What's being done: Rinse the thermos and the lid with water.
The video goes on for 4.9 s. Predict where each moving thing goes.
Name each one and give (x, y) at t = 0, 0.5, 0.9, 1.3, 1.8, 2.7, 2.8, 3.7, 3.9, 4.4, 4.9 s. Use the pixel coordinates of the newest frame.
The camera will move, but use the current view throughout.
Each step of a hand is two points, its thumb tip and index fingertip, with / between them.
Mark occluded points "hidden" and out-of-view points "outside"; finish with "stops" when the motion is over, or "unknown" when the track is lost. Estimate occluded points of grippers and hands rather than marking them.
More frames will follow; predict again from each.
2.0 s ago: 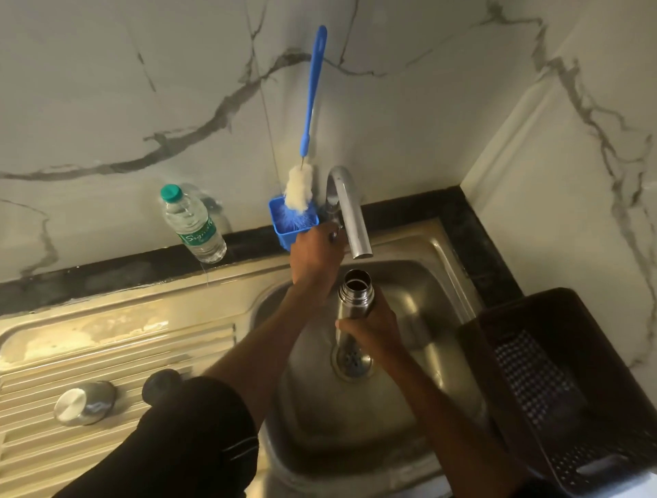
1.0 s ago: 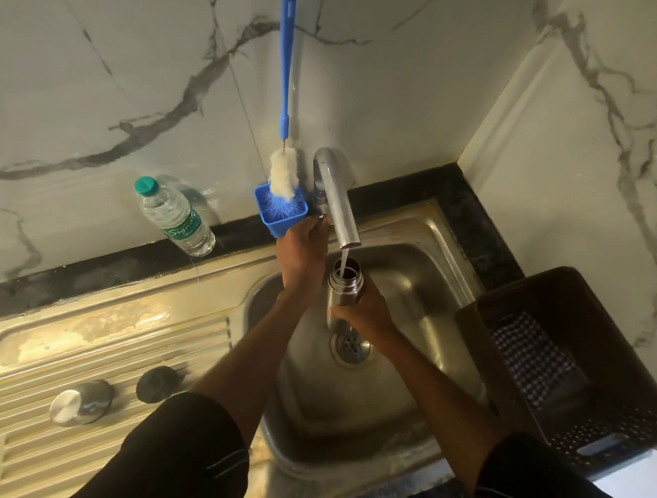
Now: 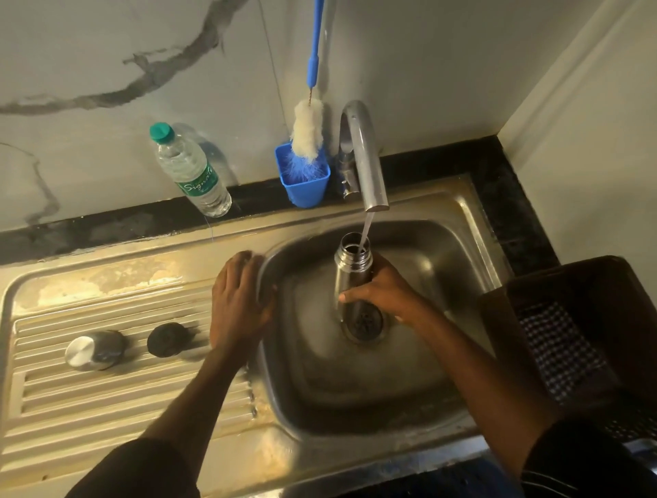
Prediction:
stainless steel thermos: (352, 275) (353, 271) (351, 280) (353, 292) (353, 294) (368, 245) (351, 235) (364, 247) (359, 236) (326, 278) (348, 284)
right hand: (339, 300)/(345, 262) (344, 300)/(349, 263) (335, 292)/(347, 260) (331, 288)/(350, 265) (337, 293)/(350, 266) (378, 243)/(345, 242) (372, 237)/(338, 238) (396, 240)/(369, 236) (376, 238)/(342, 238) (353, 249)/(328, 257) (333, 289)/(353, 261)

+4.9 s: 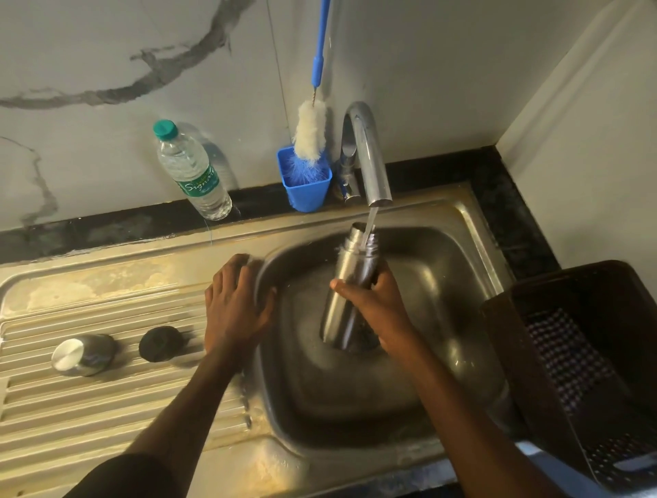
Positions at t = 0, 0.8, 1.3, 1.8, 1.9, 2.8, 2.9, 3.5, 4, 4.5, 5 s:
stainless steel thermos: (349, 289) (355, 267) (353, 277) (366, 251) (376, 246) (354, 277) (349, 271) (350, 303) (354, 283) (342, 280) (348, 270)
right hand: (334, 293)/(354, 265) (340, 296)/(351, 254) (339, 295)/(352, 263) (385, 251)/(352, 256) (384, 251)/(349, 251) (356, 253)/(360, 245) (375, 245)/(358, 242) (343, 266)/(337, 279) (338, 290)/(359, 260) (333, 297)/(343, 260) (339, 294)/(345, 254)

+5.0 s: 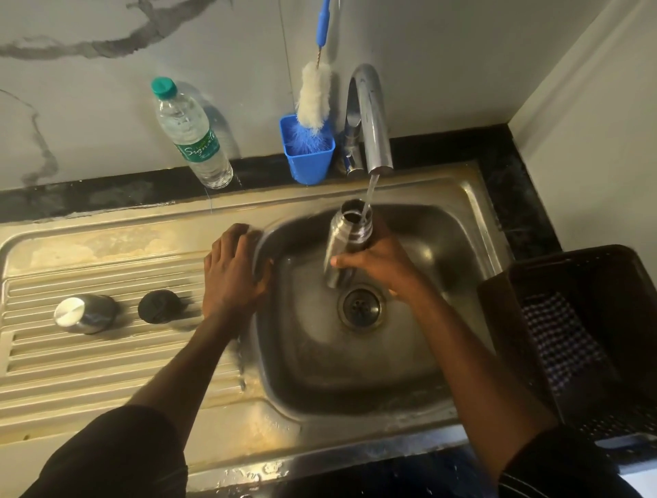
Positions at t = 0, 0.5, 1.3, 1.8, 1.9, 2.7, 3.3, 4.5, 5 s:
stainless steel thermos: (347, 244) (347, 248) (359, 222) (355, 223) (361, 216) (351, 226) (395, 245) (51, 333) outside
left hand: (271, 266)/(258, 235) (272, 265)/(258, 235) (271, 266)/(259, 236) (271, 266)/(259, 236) (269, 265)/(258, 236) (286, 203)/(299, 207) (355, 158)/(363, 159) (5, 404)/outside outside
right hand: (337, 268)/(345, 228) (333, 268)/(346, 230) (391, 225)/(354, 228) (375, 218)/(339, 223) (377, 216)/(341, 219) (390, 210)/(360, 218) (401, 233)/(372, 242) (188, 391)/(199, 369) (80, 405)/(85, 383)

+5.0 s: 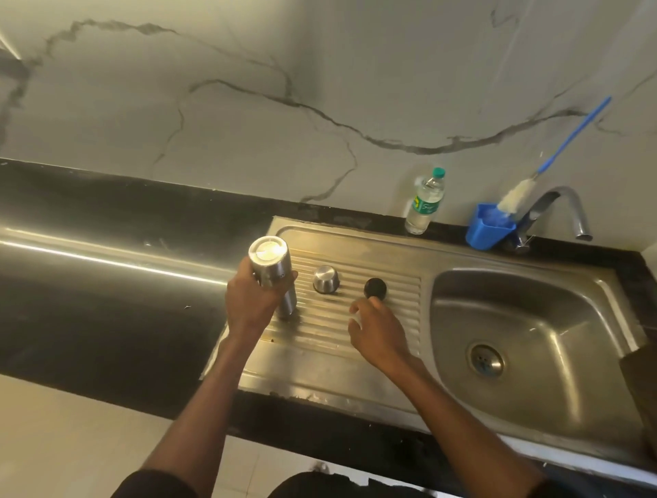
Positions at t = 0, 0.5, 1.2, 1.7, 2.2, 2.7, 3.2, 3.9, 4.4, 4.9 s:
stainless steel thermos: (274, 274) (278, 275) (279, 297) stops
steel cup lid: (326, 279) (320, 280) (351, 291) (496, 313) (528, 302) (511, 290) (500, 295) (502, 304) stops
left hand: (297, 273)/(266, 259) (293, 273)/(263, 255) (274, 287)/(247, 276) (442, 281)/(445, 282) (529, 244)/(529, 244) (521, 241)/(524, 246) (526, 246)/(524, 246) (454, 290)/(445, 276) (448, 290)/(442, 279) (447, 291)/(441, 280)
right hand: (351, 318)/(351, 309) (320, 289)/(312, 263) (362, 278)/(355, 282) (519, 304)/(491, 302) (552, 291)/(526, 288) (532, 280)/(510, 278) (524, 286)/(501, 282) (519, 292)/(491, 293) (502, 308)/(512, 287) (523, 293)/(495, 295)

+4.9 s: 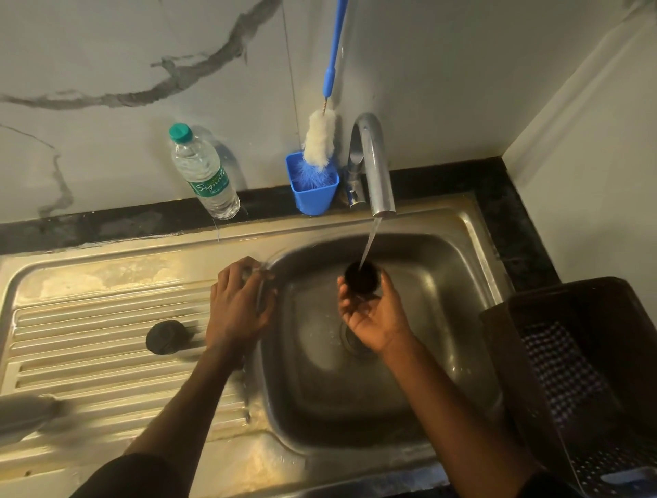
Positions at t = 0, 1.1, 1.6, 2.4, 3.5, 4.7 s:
steel cup lid: (361, 279) (356, 262) (349, 281) (347, 259) (356, 271) (390, 250)
left hand: (275, 297)/(271, 278) (273, 297)/(270, 279) (276, 297)/(271, 278) (275, 298)/(270, 278) (274, 297)/(271, 277) (345, 196)/(360, 193)
right hand: (370, 265)/(341, 274) (355, 264)/(356, 250) (365, 270)/(337, 282) (337, 273)/(355, 244) (363, 265)/(339, 274) (377, 274)/(412, 235)

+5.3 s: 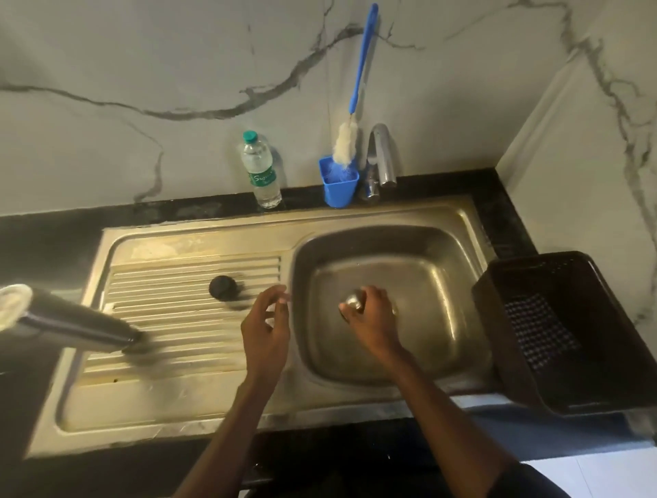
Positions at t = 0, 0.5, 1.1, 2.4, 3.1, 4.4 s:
steel cup lid: (356, 302) (192, 326) (164, 332) stops
black thermos stopper: (224, 287) (224, 287) (224, 287) (383, 256) (379, 238) (378, 253)
left hand: (277, 304)/(286, 293) (151, 374)/(155, 367) (134, 374)/(142, 362) (336, 225)/(338, 239) (371, 194)/(374, 194) (310, 271)/(306, 256)
right hand: (338, 308)/(357, 293) (176, 352)/(181, 312) (150, 330)/(153, 298) (390, 243)/(375, 250) (387, 225)/(373, 232) (366, 254)/(380, 238)

